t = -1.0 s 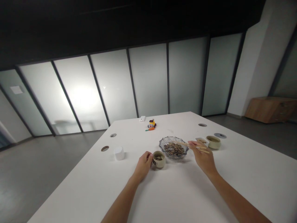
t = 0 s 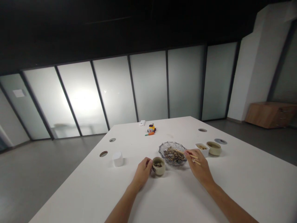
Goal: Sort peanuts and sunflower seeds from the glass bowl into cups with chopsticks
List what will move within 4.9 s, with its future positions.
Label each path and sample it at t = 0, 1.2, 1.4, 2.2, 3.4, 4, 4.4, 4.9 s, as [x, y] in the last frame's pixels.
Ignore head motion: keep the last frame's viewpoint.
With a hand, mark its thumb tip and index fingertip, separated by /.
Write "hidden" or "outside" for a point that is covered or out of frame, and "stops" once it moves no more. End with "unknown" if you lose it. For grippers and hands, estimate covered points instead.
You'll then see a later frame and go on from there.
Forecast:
pair of wooden chopsticks: [187, 155] [185, 158] [184, 158] [192, 151] [190, 159] [186, 164] stops
left hand: [152, 160]/[152, 166] [152, 160]/[153, 167] [152, 160]/[152, 167] [152, 160]/[153, 167] [160, 174]/[153, 154] [157, 171]/[150, 155] [156, 171]/[149, 155] [155, 170]/[149, 155]
right hand: [185, 152]/[184, 153] [182, 155]/[182, 158] [182, 155]/[182, 159] [196, 145]/[198, 149] [191, 147]/[193, 152] [185, 158]/[187, 167] [183, 156]/[185, 166] [184, 158]/[185, 167]

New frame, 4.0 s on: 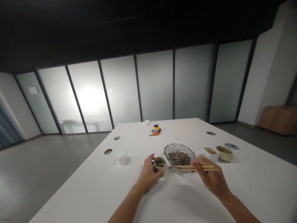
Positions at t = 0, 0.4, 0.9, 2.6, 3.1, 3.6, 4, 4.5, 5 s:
pair of wooden chopsticks: [193, 168] [193, 168] [193, 168] [191, 170] [193, 169] [194, 168] [195, 163] [200, 159] [196, 162]
left hand: [161, 173]/[154, 155] [160, 172]/[154, 155] [159, 171]/[153, 156] [159, 172]/[154, 158] [159, 173]/[154, 159] [158, 172]/[155, 158] [160, 175]/[157, 160] stops

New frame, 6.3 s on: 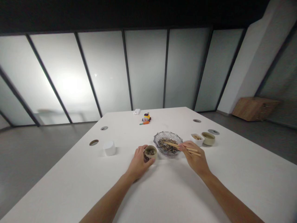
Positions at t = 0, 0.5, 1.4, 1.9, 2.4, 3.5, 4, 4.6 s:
pair of wooden chopsticks: [182, 147] [182, 149] [183, 146] [181, 148] [183, 146] [189, 143] [182, 148] [188, 143]
right hand: [180, 145]/[178, 148] [178, 147]/[177, 149] [186, 140]/[183, 145] [179, 146]/[177, 148] [183, 142]/[181, 144] [190, 138]/[187, 141] [178, 146]/[178, 148] [190, 138]/[188, 141]

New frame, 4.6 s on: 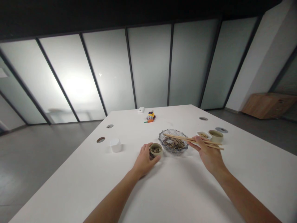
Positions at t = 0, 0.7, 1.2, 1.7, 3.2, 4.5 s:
pair of wooden chopsticks: [194, 141] [195, 142] [193, 143] [193, 143] [194, 143] [190, 146]
right hand: [196, 136]/[194, 139] [197, 135]/[194, 138] [193, 140]/[191, 142] [192, 141]/[191, 143] [191, 139]/[189, 139] [187, 142]/[186, 145]

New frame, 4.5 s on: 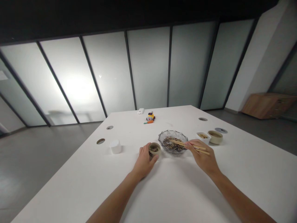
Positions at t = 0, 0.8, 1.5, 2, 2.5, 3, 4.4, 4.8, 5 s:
right hand: [187, 143]/[186, 145] [189, 140]/[187, 143] [188, 140]/[186, 142] [190, 139]/[188, 142] [194, 138]/[192, 141] [193, 138]/[191, 141] [184, 142]/[183, 144] [192, 137]/[190, 141] [189, 140]/[187, 144]

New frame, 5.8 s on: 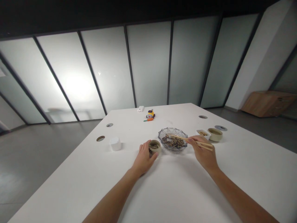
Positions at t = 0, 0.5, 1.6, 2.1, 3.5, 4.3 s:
pair of wooden chopsticks: [191, 141] [186, 141] [183, 144] [190, 141] [186, 142] [186, 142]

